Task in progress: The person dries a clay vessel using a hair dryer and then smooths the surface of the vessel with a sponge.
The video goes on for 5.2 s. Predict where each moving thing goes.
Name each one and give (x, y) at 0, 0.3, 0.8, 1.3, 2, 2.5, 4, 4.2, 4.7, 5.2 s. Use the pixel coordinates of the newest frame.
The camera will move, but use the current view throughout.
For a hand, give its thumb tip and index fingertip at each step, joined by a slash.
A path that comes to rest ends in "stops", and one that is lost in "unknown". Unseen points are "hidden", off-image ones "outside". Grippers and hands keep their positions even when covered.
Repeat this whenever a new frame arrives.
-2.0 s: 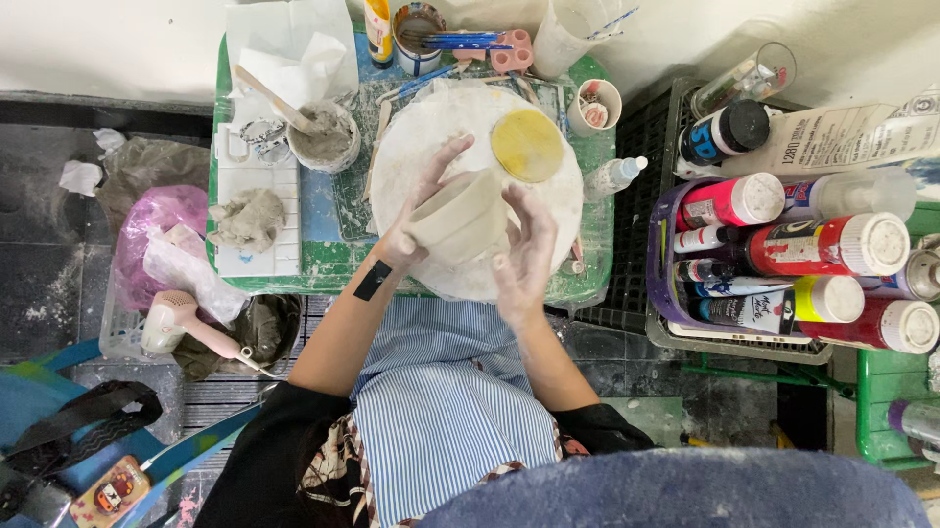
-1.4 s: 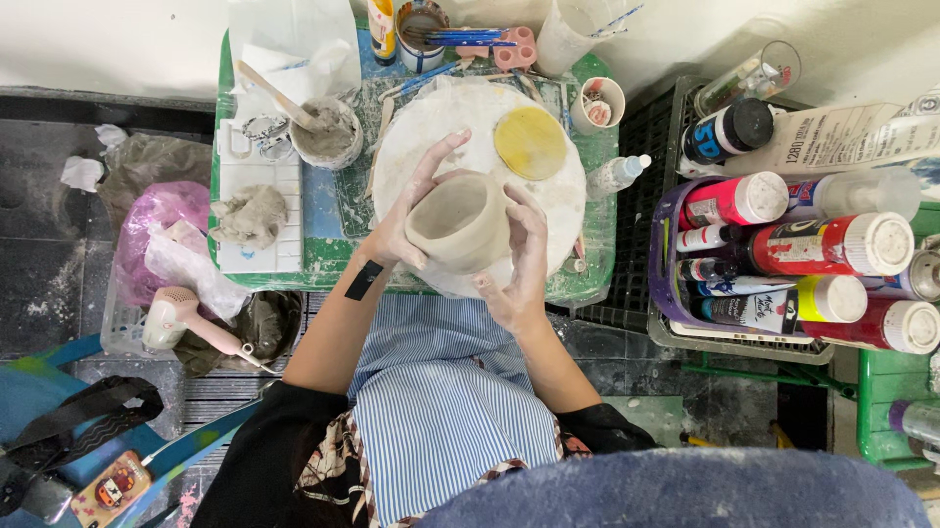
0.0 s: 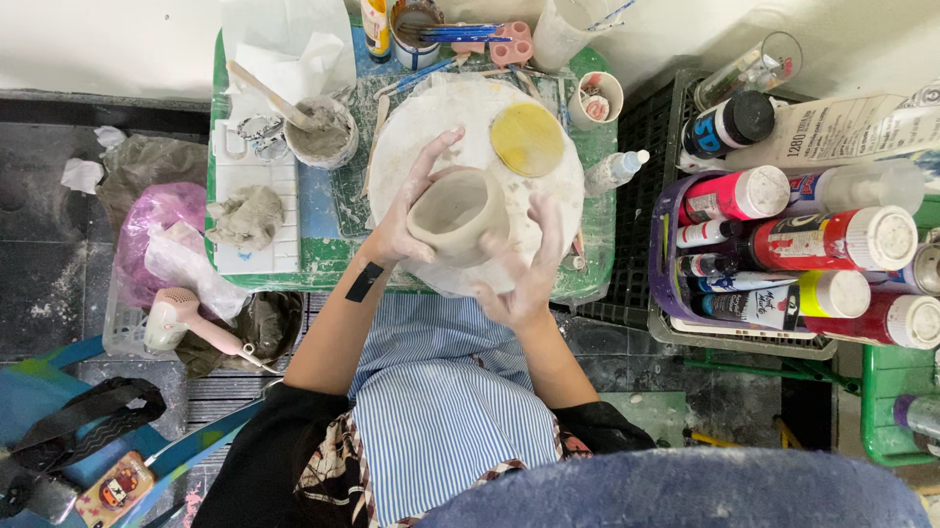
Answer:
gray clay vessel: (458, 216) (470, 207) (504, 189) (494, 186) (489, 151) (501, 156) (492, 162) stops
left hand: (436, 259)/(455, 131) (465, 251)/(445, 125) (490, 254)/(457, 110) (493, 258)/(493, 149) (505, 223)/(438, 113) (521, 271)/(431, 115) (510, 213)/(441, 112) (510, 215)/(446, 113) (515, 213)/(437, 105) (514, 215)/(437, 107)
right hand: (474, 281)/(495, 226) (526, 228)/(527, 182) (553, 180)/(495, 158) (545, 175)/(505, 154) (499, 196)/(519, 142) (474, 203)/(511, 139) (473, 219)/(511, 145) (476, 219)/(531, 125) (464, 220)/(558, 116) (467, 228)/(554, 114)

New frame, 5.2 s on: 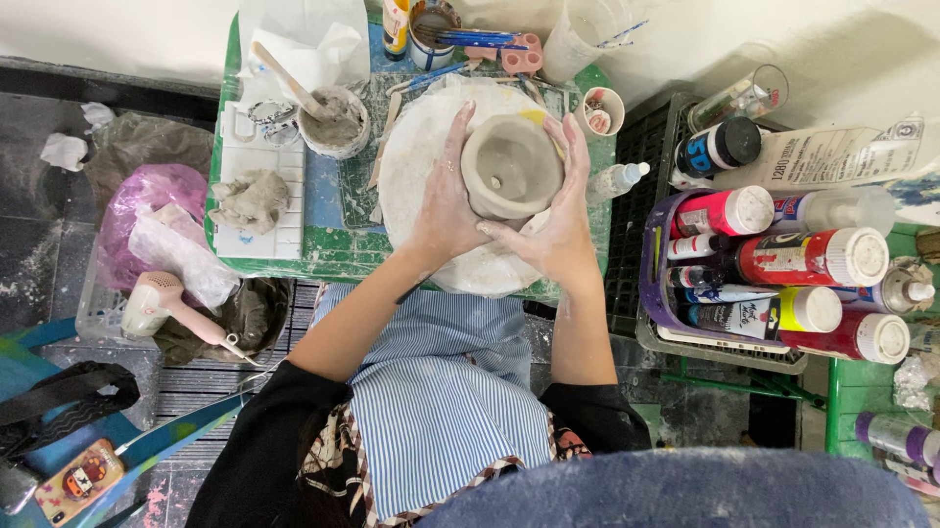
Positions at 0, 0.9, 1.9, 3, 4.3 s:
gray clay vessel: (513, 167) (504, 161) (498, 198) (494, 206) (517, 220)
left hand: (527, 216)/(462, 105) (519, 198)/(458, 92) (512, 255)/(468, 140) (429, 194)/(485, 157) (437, 260)/(455, 198)
right hand: (481, 224)/(575, 120) (484, 216)/(501, 194) (568, 194)/(533, 157) (565, 194)/(542, 161) (602, 259)/(600, 224)

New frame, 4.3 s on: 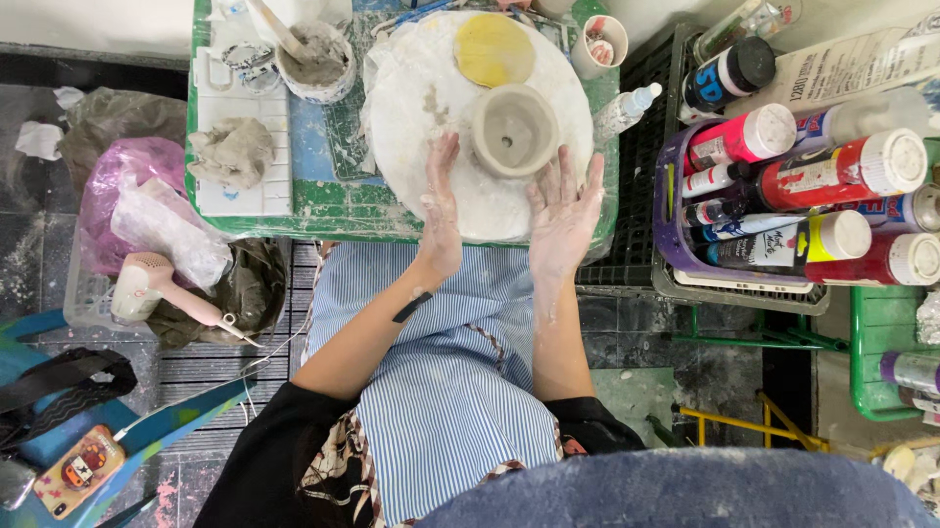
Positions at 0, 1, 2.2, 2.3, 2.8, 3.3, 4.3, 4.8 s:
gray clay vessel: (514, 132) (514, 132) (476, 117) (475, 119) (483, 117) (486, 116) (480, 124) (468, 134)
left hand: (426, 197)/(441, 134) (423, 156)/(399, 98) (456, 170)/(425, 62) (463, 169)/(442, 71) (460, 159)/(469, 121) (460, 170)/(474, 135) (445, 115)/(453, 70) (416, 124)/(453, 82)
right hand: (603, 190)/(599, 154) (619, 198)/(611, 179) (532, 132)/(516, 97) (523, 132)/(516, 97) (515, 133)/(515, 94) (514, 135)/(516, 91) (529, 98)/(490, 82) (521, 105)/(479, 86)

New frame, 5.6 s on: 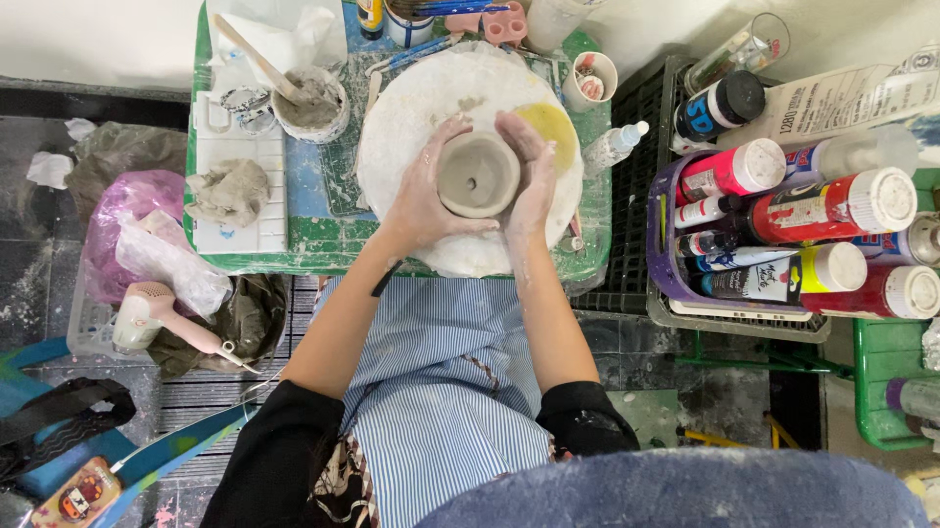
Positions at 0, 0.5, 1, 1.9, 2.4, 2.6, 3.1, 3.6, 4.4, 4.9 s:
gray clay vessel: (477, 176) (478, 176) (473, 180) (466, 179) (467, 181) (474, 177) (480, 184) (477, 183) (500, 178) (507, 196)
left hand: (494, 229)/(458, 118) (499, 231)/(456, 119) (491, 239)/(437, 116) (420, 193)/(419, 108) (408, 186)/(416, 111) (412, 186)/(415, 113) (433, 200)/(440, 125) (496, 239)/(441, 131) (502, 258)/(452, 162) (442, 160)/(511, 167)
right hand: (546, 143)/(499, 123) (527, 142)/(485, 131) (495, 194)/(486, 170) (470, 184)/(469, 129) (441, 206)/(462, 124) (487, 172)/(505, 112) (534, 174)/(515, 138) (520, 165)/(499, 141) (472, 222)/(556, 139) (492, 252)/(565, 134)

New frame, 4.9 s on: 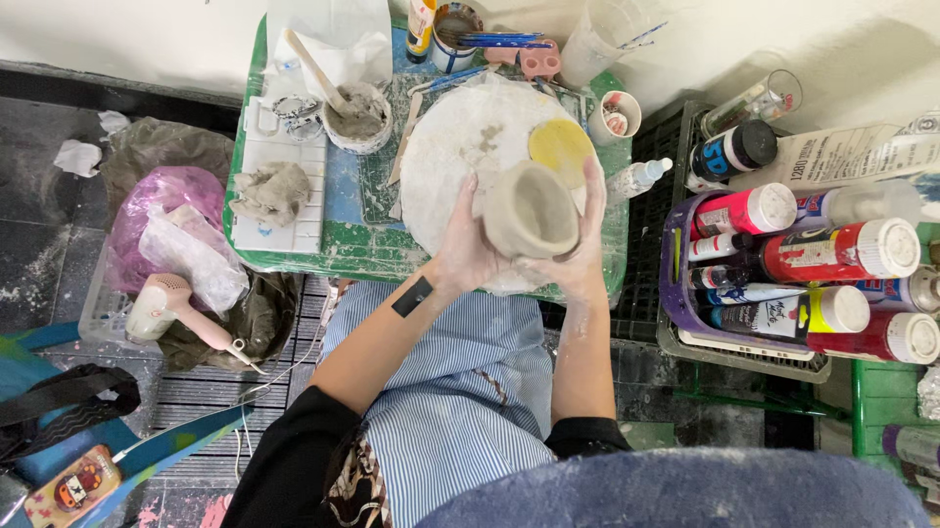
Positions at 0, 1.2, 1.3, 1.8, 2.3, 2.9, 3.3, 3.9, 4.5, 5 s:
gray clay vessel: (530, 213) (517, 216) (514, 217) (521, 221) (500, 195) (496, 201) (499, 205) (510, 207) stops
left hand: (470, 174)/(534, 187) (458, 173)/(514, 174) (461, 174)/(512, 178) (469, 193)/(508, 170) (429, 182)/(485, 144) (452, 181)/(498, 163) (480, 182)/(498, 152) (525, 214)/(510, 150) (542, 222)/(521, 158) (532, 194)/(522, 147)
right hand: (515, 263)/(589, 159) (601, 195)/(553, 153) (602, 203)/(575, 155) (591, 223)/(560, 177) (564, 181)/(539, 147) (556, 190)/(536, 158) (548, 183)/(527, 152) (575, 197)/(562, 155) (579, 203)/(565, 160) (574, 194)/(562, 159)

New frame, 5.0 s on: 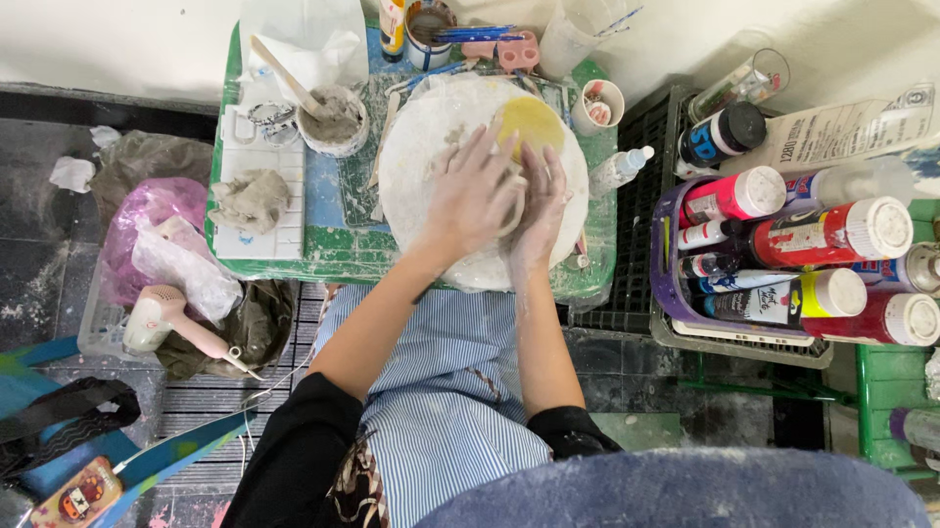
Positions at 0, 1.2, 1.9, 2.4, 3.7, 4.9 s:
gray clay vessel: (499, 199) (503, 199) (504, 199) (505, 199) (530, 193) (530, 193)
left hand: (519, 186)/(508, 138) (437, 180)/(486, 141) (453, 197)/(479, 137) (505, 259)/(486, 140) (346, 104)/(345, 109) (468, 207)/(459, 173)
right hand: (563, 183)/(550, 149) (579, 195)/(565, 159) (579, 187)/(545, 148) (573, 193)/(545, 152) (365, 88)/(369, 88) (574, 240)/(619, 216)

